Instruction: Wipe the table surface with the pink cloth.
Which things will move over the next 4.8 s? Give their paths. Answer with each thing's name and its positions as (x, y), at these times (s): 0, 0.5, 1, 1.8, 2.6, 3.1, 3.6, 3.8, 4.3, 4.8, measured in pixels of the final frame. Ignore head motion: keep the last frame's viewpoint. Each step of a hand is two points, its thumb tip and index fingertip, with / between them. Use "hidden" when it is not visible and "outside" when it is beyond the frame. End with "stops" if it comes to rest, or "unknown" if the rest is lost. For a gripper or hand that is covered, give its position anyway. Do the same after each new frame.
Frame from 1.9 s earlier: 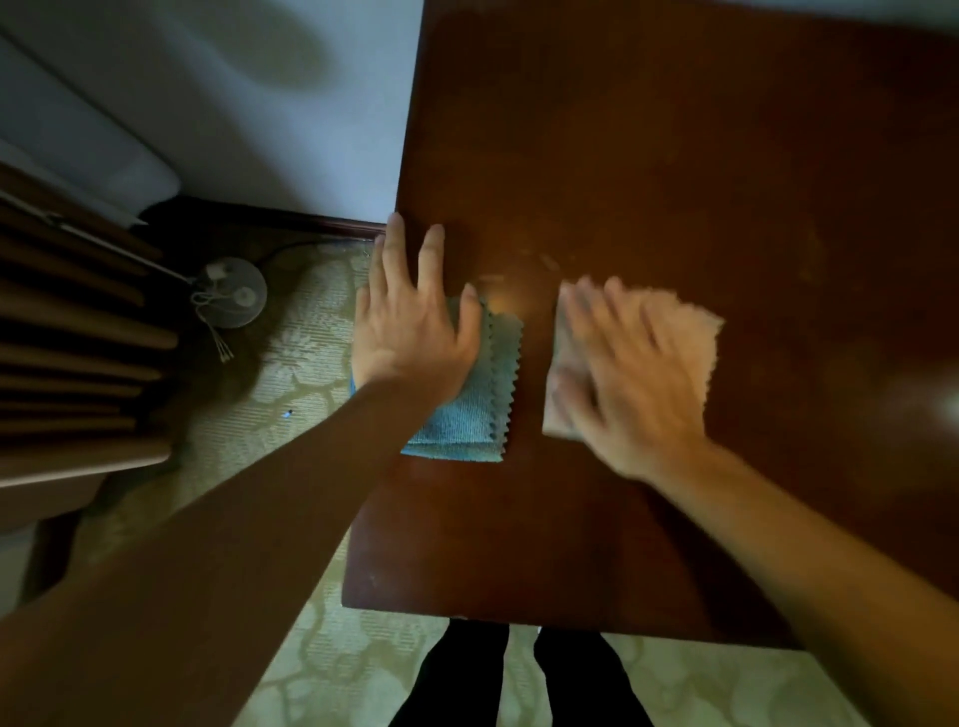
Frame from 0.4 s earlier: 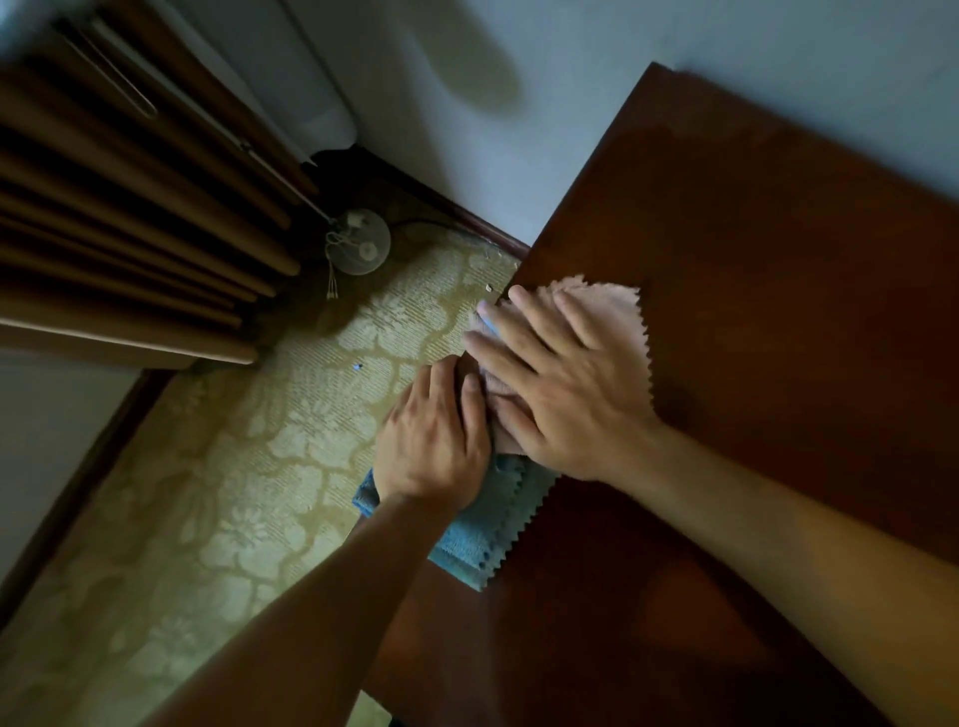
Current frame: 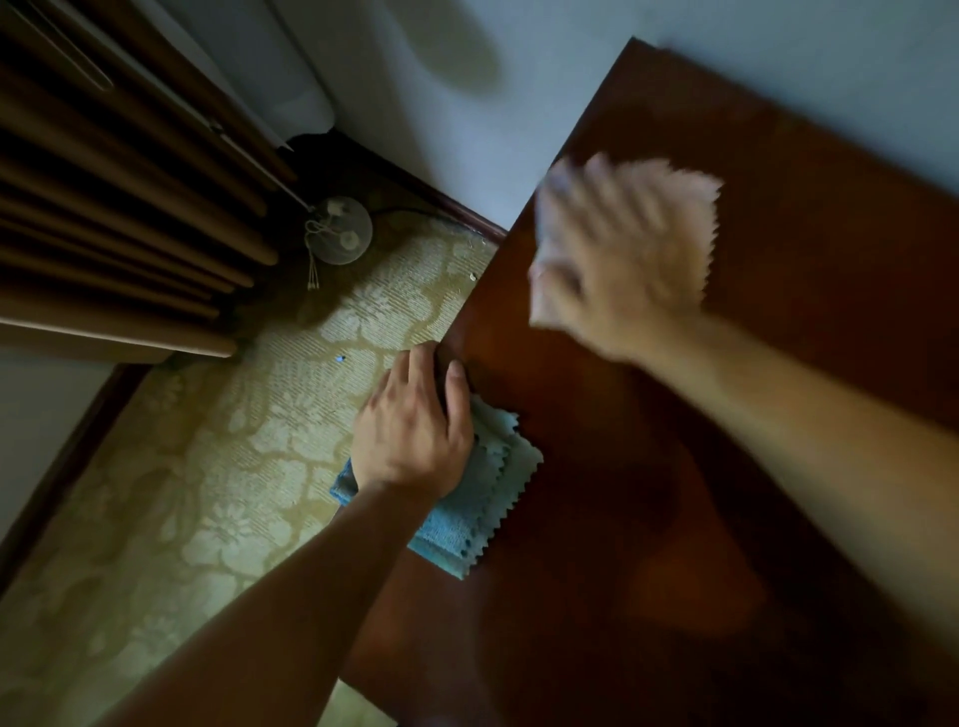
pink cloth with zigzag edges: (620, 244) (637, 171) (652, 190) (671, 306) (721, 277) (714, 363) (749, 353) (819, 258) (801, 349) (720, 474)
left hand: (452, 362)/(438, 365) (457, 363)/(437, 363) (457, 366)/(437, 358) (460, 368)/(439, 359) (463, 367)/(438, 352) (542, 394)/(538, 330) (608, 431)/(599, 354) (611, 433)/(599, 351) (612, 432)/(596, 354) (612, 423)/(600, 354)
right hand: (542, 258)/(553, 178) (554, 171)/(577, 100) (578, 189)/(602, 116) (598, 315)/(613, 250) (657, 267)/(671, 203) (645, 345)/(657, 279) (678, 341)/(688, 279) (743, 251)/(760, 183) (729, 344)/(739, 278) (652, 473)/(653, 404)

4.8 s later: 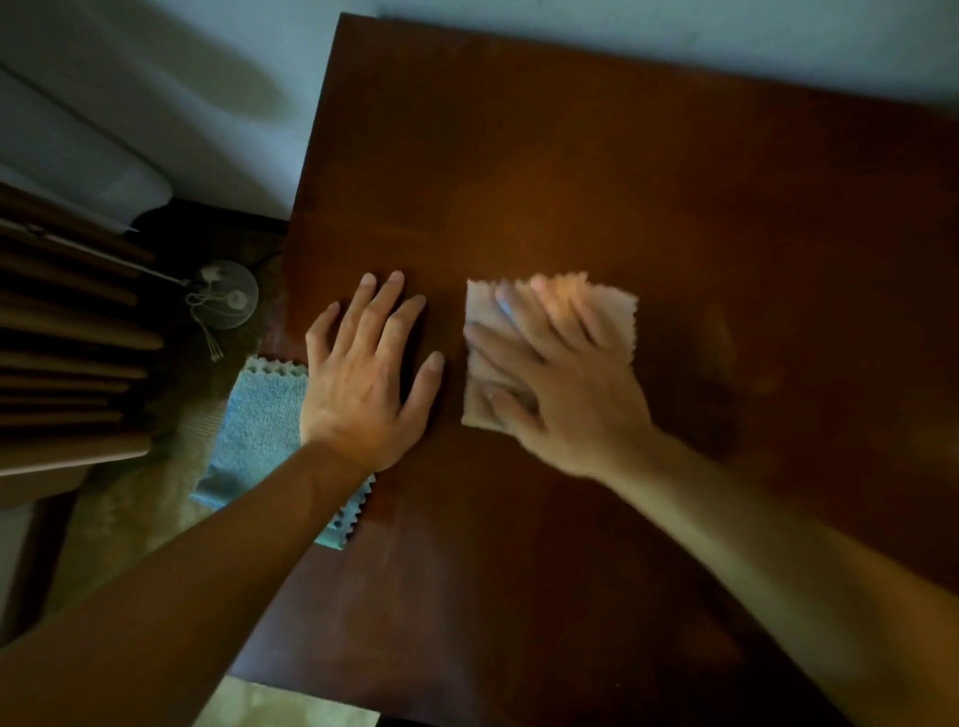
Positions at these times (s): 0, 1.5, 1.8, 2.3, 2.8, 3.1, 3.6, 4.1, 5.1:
pink cloth with zigzag edges: (548, 357) (555, 615) (701, 617) (708, 533) (685, 462) (709, 426) (762, 365) (741, 219) (669, 173)
left hand: (434, 346)/(413, 293) (539, 435)/(545, 370) (545, 443)/(547, 374) (545, 440)/(546, 373) (543, 438)/(547, 374) (544, 440)/(543, 372) (543, 442)/(538, 372) (541, 440)/(530, 372) (552, 423)/(532, 366)
right hand: (489, 378)/(475, 319) (488, 593)/(534, 535) (632, 582)/(673, 527) (646, 509)/(688, 458) (624, 448)/(659, 393) (657, 399)/(707, 347) (705, 329)/(751, 280) (673, 211)/(699, 152) (614, 177)/(625, 128)

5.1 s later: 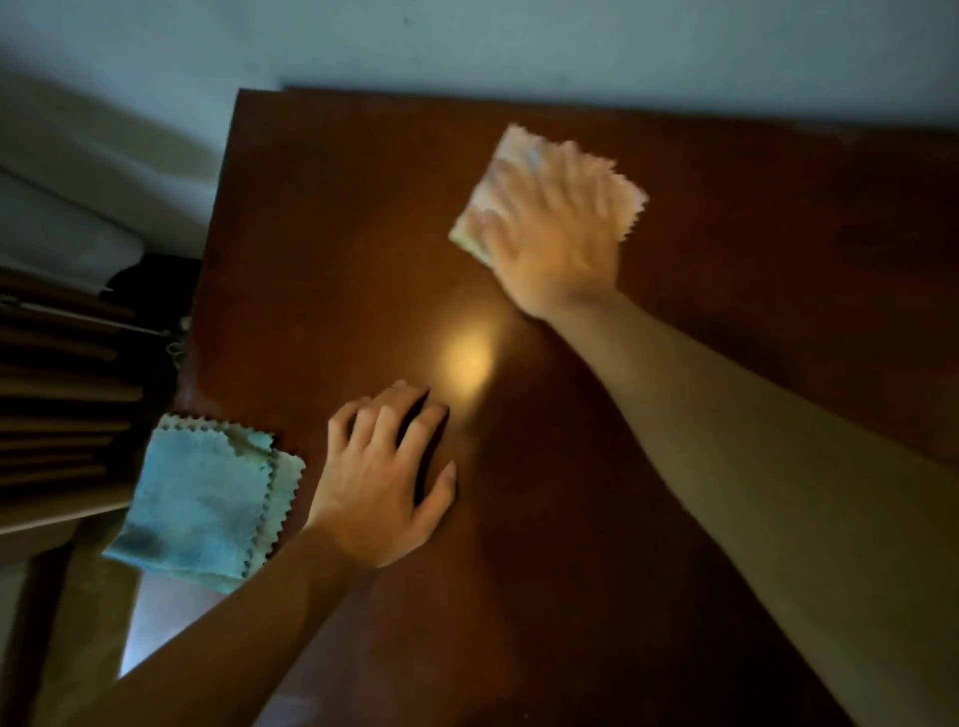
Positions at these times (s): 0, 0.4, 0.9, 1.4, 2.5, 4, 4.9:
pink cloth with zigzag edges: (547, 210) (665, 195) (729, 195) (705, 255) (652, 428) (660, 615) (598, 656)
left hand: (450, 458)/(434, 403) (576, 337)/(558, 285) (578, 338)/(555, 287) (592, 342)/(556, 282) (592, 344)/(563, 283) (733, 491)/(755, 439) (724, 494)/(748, 442)
right hand: (491, 220)/(504, 172) (605, 196)/(625, 148) (671, 190)/(694, 143) (649, 248)/(666, 199) (588, 420)/(608, 368) (603, 593)/(646, 541) (537, 629)/(599, 583)

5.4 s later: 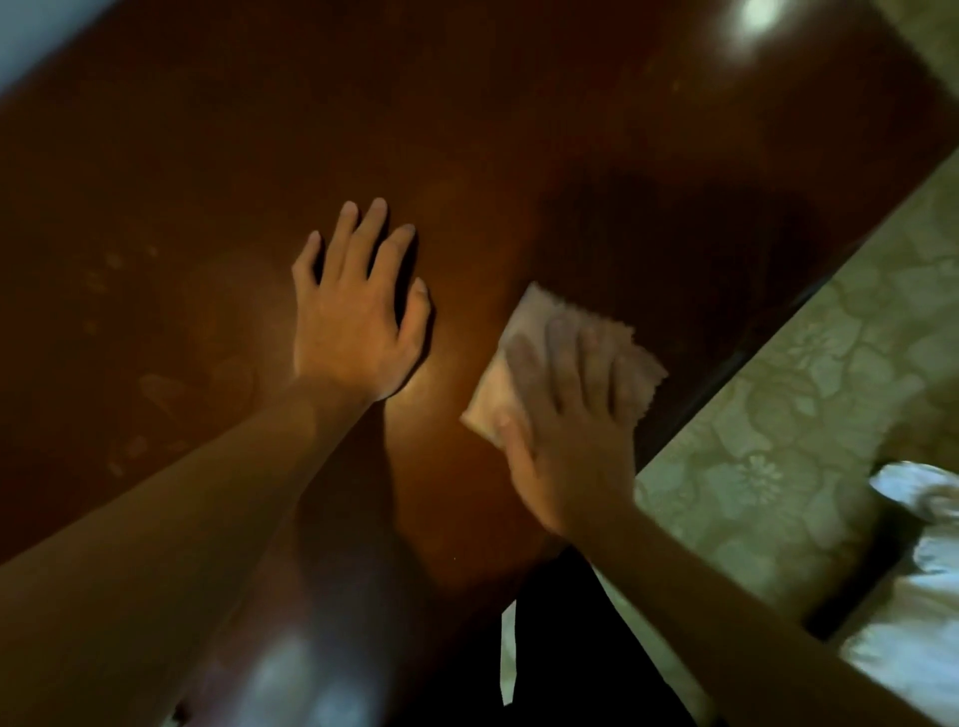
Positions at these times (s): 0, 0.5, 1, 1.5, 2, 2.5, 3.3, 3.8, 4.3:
pink cloth with zigzag edges: (562, 384) (651, 277) (646, 189) (602, 109) (572, 87) (504, 46) (366, 21) outside outside
left hand: (415, 276)/(399, 223) (417, 274)/(398, 223) (416, 274)/(399, 225) (417, 276)/(400, 223) (415, 274)/(399, 222) (319, 167)/(288, 123) (308, 156)/(267, 117) stops
right hand: (505, 405)/(529, 335) (594, 283)/(628, 229) (582, 191)/(619, 135) (539, 114)/(566, 61) (510, 102)/(535, 44) (444, 75)/(454, 17) (309, 48)/outside outside outside

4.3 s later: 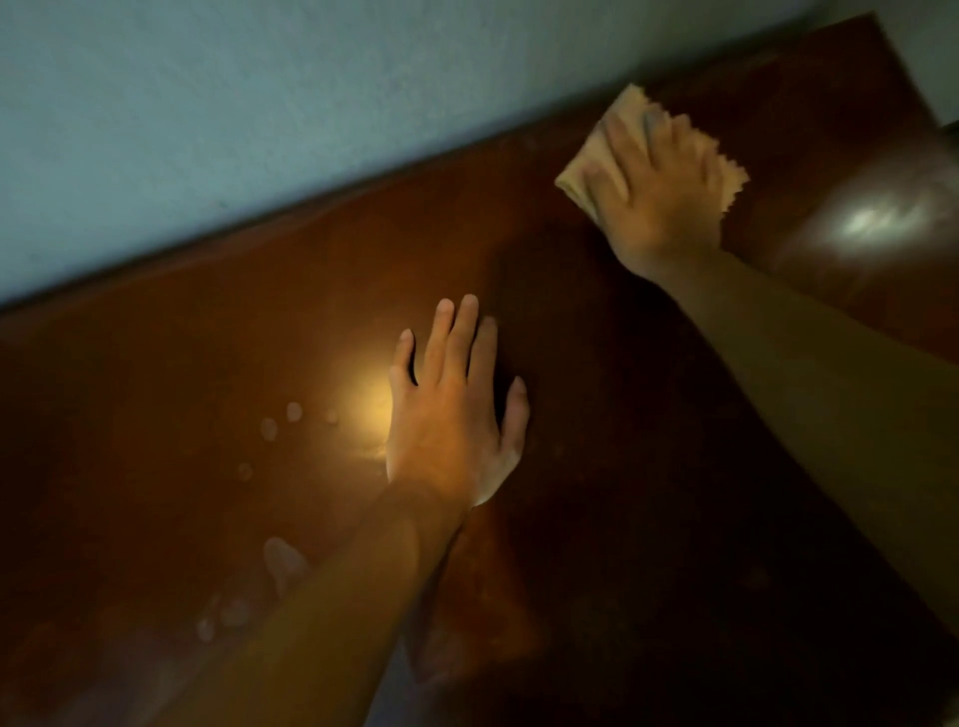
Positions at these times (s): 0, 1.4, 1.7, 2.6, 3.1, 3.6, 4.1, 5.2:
pink cloth with zigzag edges: (650, 172) (661, 151) (836, 71) (760, 188) (695, 232) (735, 238) (829, 246) (670, 280)
left hand: (513, 374)/(482, 319) (648, 278)/(601, 239) (650, 278)/(605, 236) (651, 276)/(605, 236) (645, 279)/(604, 237) (650, 277)/(605, 238) (649, 278)/(606, 237) (583, 419)/(545, 370)
right hand: (595, 174)/(617, 121) (621, 155)/(603, 107) (796, 67)/(805, 42) (721, 207)/(711, 160) (657, 250)/(637, 204) (697, 255)/(682, 204) (775, 252)/(798, 201) (622, 294)/(620, 239)

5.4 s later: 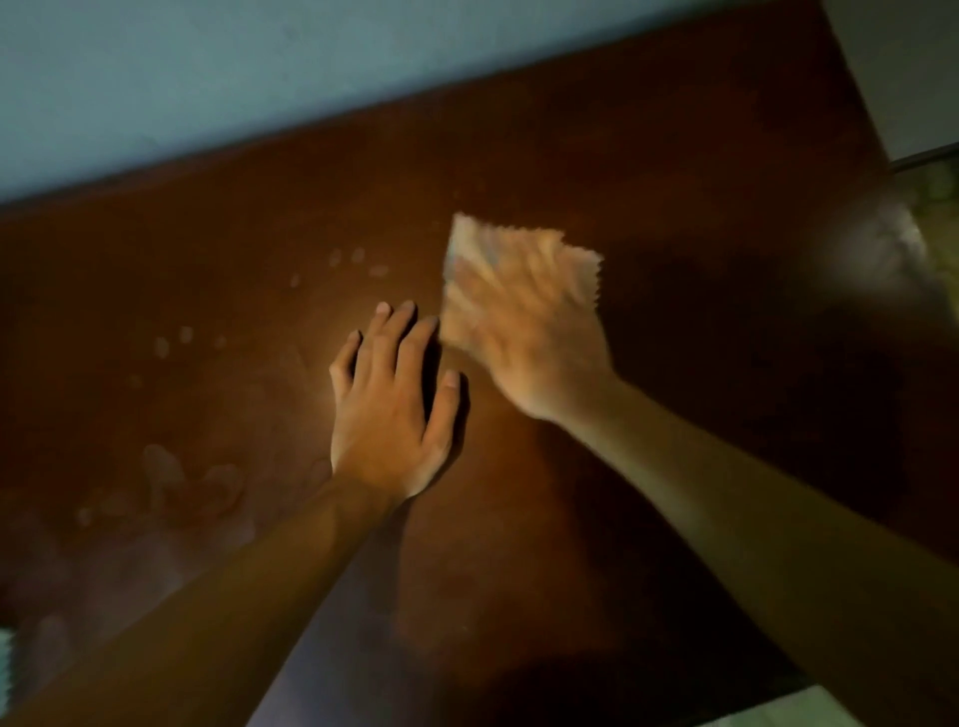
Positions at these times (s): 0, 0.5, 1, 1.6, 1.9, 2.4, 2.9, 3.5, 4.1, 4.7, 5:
pink cloth with zigzag edges: (520, 297) (523, 383) (649, 357) (719, 359) (881, 305) (808, 358) (832, 393) (877, 430) outside outside (798, 592)
left hand: (446, 365)/(426, 318) (453, 369)/(434, 326) (568, 399)/(566, 346) (619, 437)/(613, 387) (621, 434)/(617, 385) (614, 439)/(618, 381) (621, 439)/(614, 383) (635, 446)/(615, 388) (635, 452)/(631, 398) stops
right hand: (480, 309)/(470, 268) (476, 402)/(470, 350) (597, 366)/(602, 315) (673, 368)/(674, 318) (834, 300)/(855, 255) (761, 367)/(762, 316) (793, 399)/(792, 345) (838, 430)/(836, 373) (913, 466)/(924, 418) outside (756, 592)/(752, 528)

